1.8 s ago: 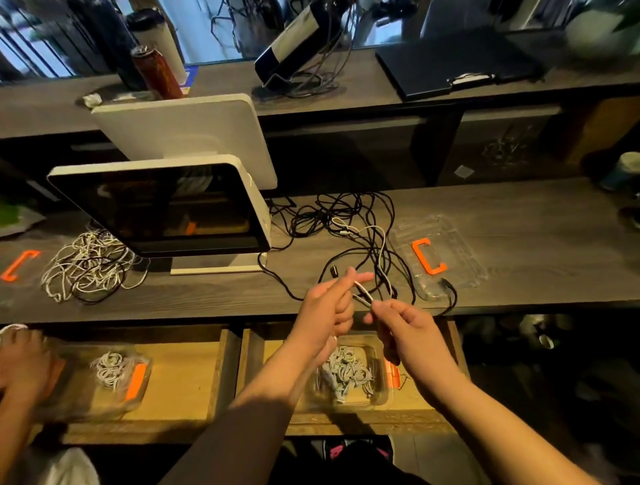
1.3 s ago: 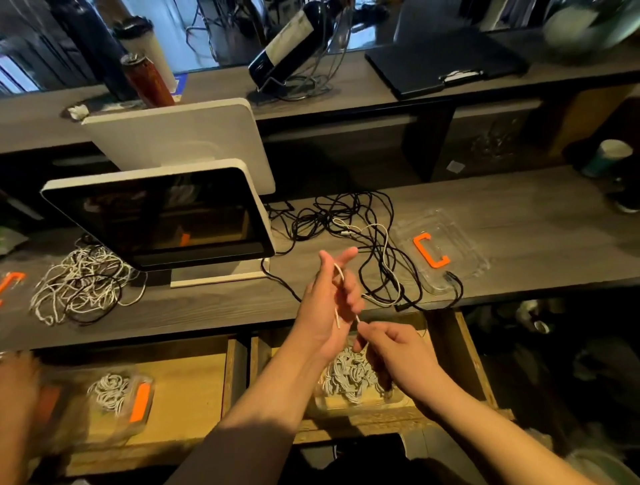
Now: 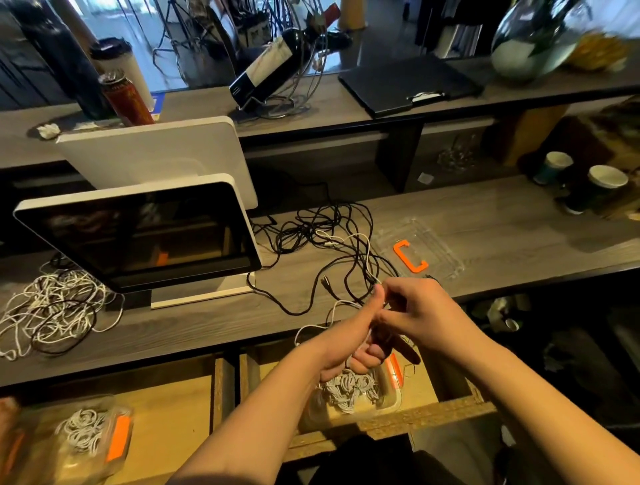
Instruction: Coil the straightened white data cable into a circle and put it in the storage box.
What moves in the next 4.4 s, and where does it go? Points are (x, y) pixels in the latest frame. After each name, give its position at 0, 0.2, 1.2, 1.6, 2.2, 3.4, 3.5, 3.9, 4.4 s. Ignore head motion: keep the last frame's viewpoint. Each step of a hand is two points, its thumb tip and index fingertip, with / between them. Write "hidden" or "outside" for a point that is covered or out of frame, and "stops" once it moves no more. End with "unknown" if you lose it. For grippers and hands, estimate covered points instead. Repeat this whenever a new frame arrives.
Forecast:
white data cable: (378, 300) (373, 319) (353, 281) (349, 282) (377, 312) (369, 294) (362, 287) (352, 279) (373, 289)
left hand: (385, 290)/(400, 331) (397, 317)/(400, 347) (342, 242)/(381, 243) (328, 242)/(363, 244) (371, 269)/(399, 328) (353, 251)/(388, 245) (342, 245)/(377, 238) (336, 239)/(373, 251) (365, 249)/(397, 311)
right hand: (371, 312)/(376, 312) (373, 302)/(377, 299) (378, 301)/(375, 321) (361, 318)/(367, 346) (368, 323)/(368, 327) (387, 306)/(388, 332) (381, 310)/(387, 339) (350, 331)/(359, 350) (352, 318)/(357, 321)

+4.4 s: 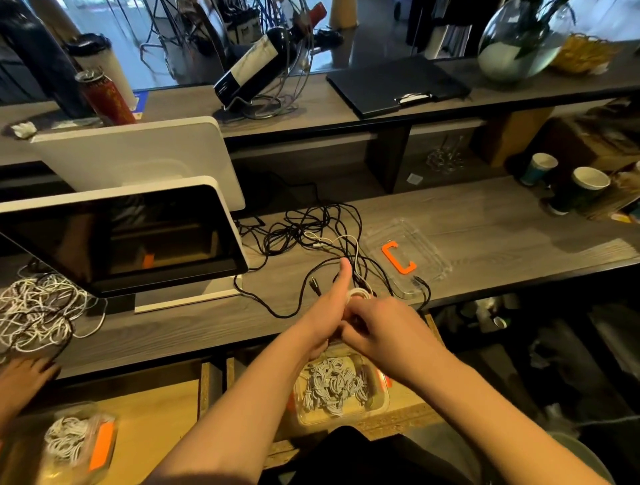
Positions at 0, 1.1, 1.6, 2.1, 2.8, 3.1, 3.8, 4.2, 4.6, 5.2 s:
white data cable: (357, 296) (328, 290) (312, 282) (344, 322) (345, 326) (337, 310) (323, 294) (340, 291) (343, 332) (352, 297)
left hand: (349, 255)/(381, 318) (322, 255)/(353, 255) (289, 244)/(319, 242) (359, 287)/(366, 319) (361, 300)/(380, 320) (346, 277)/(371, 288) (312, 255)/(342, 252) (333, 255)/(373, 284) (353, 268)/(383, 331) (354, 273)/(379, 276)
right hand: (336, 325)/(341, 328) (349, 297)/(352, 314) (319, 332)/(328, 343) (337, 326)/(338, 327) (374, 294)/(377, 296) (367, 295)/(373, 312) (335, 329)/(335, 343) (327, 334)/(330, 345) (350, 310)/(365, 302) (385, 293)/(396, 310)

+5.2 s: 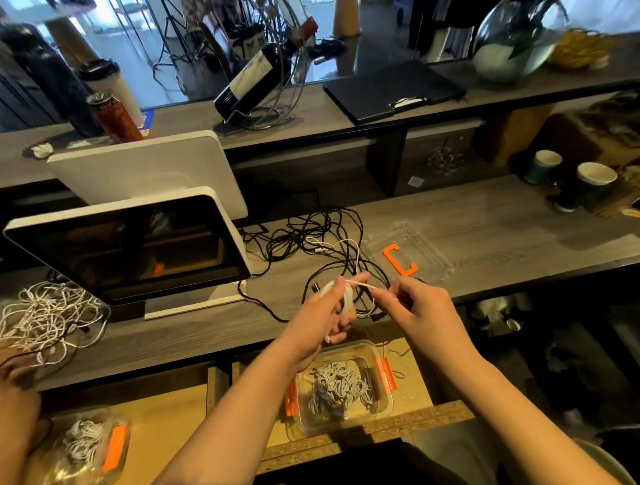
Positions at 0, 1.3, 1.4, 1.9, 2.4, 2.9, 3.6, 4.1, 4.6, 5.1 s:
white data cable: (342, 298) (333, 325) (329, 331) (360, 314) (329, 297) (312, 289) (331, 355) (353, 358) (337, 319) (310, 290)
left hand: (343, 275)/(369, 277) (353, 278)/(368, 322) (351, 277)/(369, 329) (373, 307)/(376, 329) (320, 260)/(352, 258) (293, 253)/(324, 247) (355, 299)/(375, 344) (371, 351)/(382, 372) (346, 289)/(368, 297) (293, 256)/(324, 248)
right hand: (372, 294)/(384, 310) (331, 324)/(329, 325) (333, 316)/(338, 315) (368, 297)/(366, 294) (376, 290)/(371, 302) (329, 344)/(331, 361) (344, 328)/(342, 330) (361, 324)/(364, 327) (367, 304)/(368, 311) (337, 316)/(331, 330)

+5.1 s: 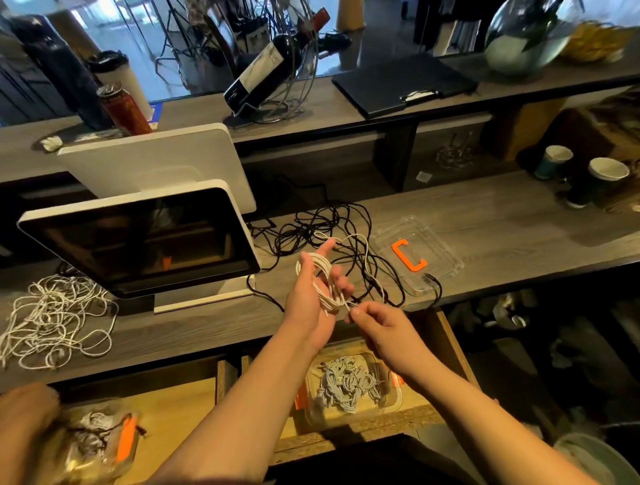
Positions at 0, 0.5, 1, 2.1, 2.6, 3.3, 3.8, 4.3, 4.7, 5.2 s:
white data cable: (325, 283) (329, 297) (363, 342) (361, 294) (358, 293) (354, 310) (355, 305) (354, 283) (357, 287) (378, 317)
left hand: (308, 249)/(339, 241) (336, 262)/(356, 275) (375, 297)/(405, 356) (347, 263)/(379, 267) (351, 272)/(375, 282) (355, 285)/(344, 315) (355, 271)/(365, 302) (331, 252)/(333, 291) (345, 262)/(334, 294) (367, 277)/(356, 321)
right hand: (352, 309)/(347, 323) (340, 322)/(340, 338) (382, 296)/(386, 295) (351, 313)/(348, 301) (345, 314)/(342, 316) (352, 327)/(352, 329) (376, 293)/(372, 295) (352, 318)/(355, 313) (373, 316)/(350, 297) (373, 282)/(372, 292)

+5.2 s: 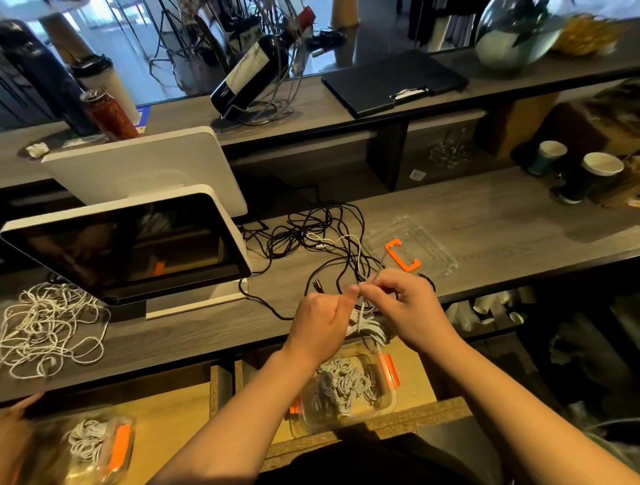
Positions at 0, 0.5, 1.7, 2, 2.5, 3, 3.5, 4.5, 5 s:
white data cable: (364, 323) (377, 314) (388, 331) (396, 327) (390, 332) (369, 299) (347, 301) (358, 314) (352, 310)
left hand: (351, 283)/(343, 326) (358, 278)/(349, 316) (390, 332)/(390, 301) (391, 325)/(402, 291) (387, 327)/(396, 300) (369, 279)/(369, 310) (356, 307)/(364, 298) (358, 317)/(365, 310) (353, 307)/(357, 302)
right hand: (359, 287)/(358, 297) (377, 277)/(370, 299) (385, 296)/(384, 317) (390, 290)/(388, 311) (373, 307)/(366, 326) (376, 272)/(372, 288) (359, 286)/(354, 295) (371, 297)/(354, 276) (367, 301)/(346, 293)

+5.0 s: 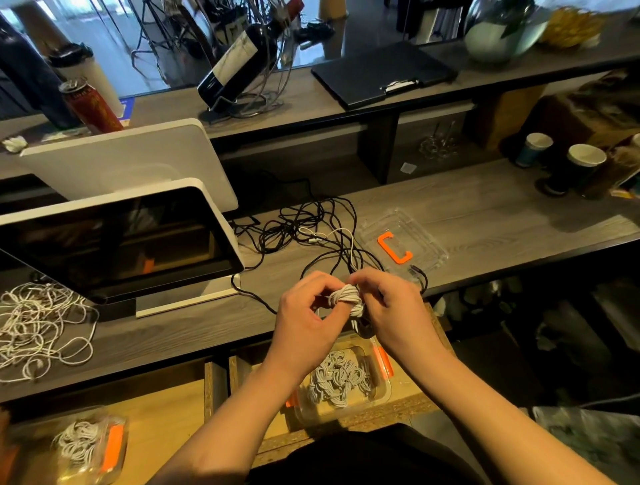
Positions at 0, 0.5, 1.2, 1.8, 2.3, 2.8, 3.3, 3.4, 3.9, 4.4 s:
white data cable: (348, 301) (345, 295) (329, 288) (343, 296) (345, 289) (349, 290) (343, 310) (335, 314) (323, 317) (338, 351)
left hand: (349, 298)/(352, 293) (355, 306)/(351, 291) (323, 297)/(331, 281) (331, 301)/(337, 325) (325, 287)/(327, 320) (334, 279)/(333, 308) (329, 300)/(328, 317) (322, 298)/(311, 316) (317, 320)/(324, 312) (326, 357)/(322, 354)
right hand: (362, 293)/(342, 284) (357, 273)/(350, 276) (333, 296)/(330, 278) (338, 301)/(341, 285) (345, 297)/(348, 279) (356, 287)/(352, 286) (351, 306)/(338, 315) (339, 312)/(322, 320) (326, 310)/(320, 317) (350, 345)/(355, 340)

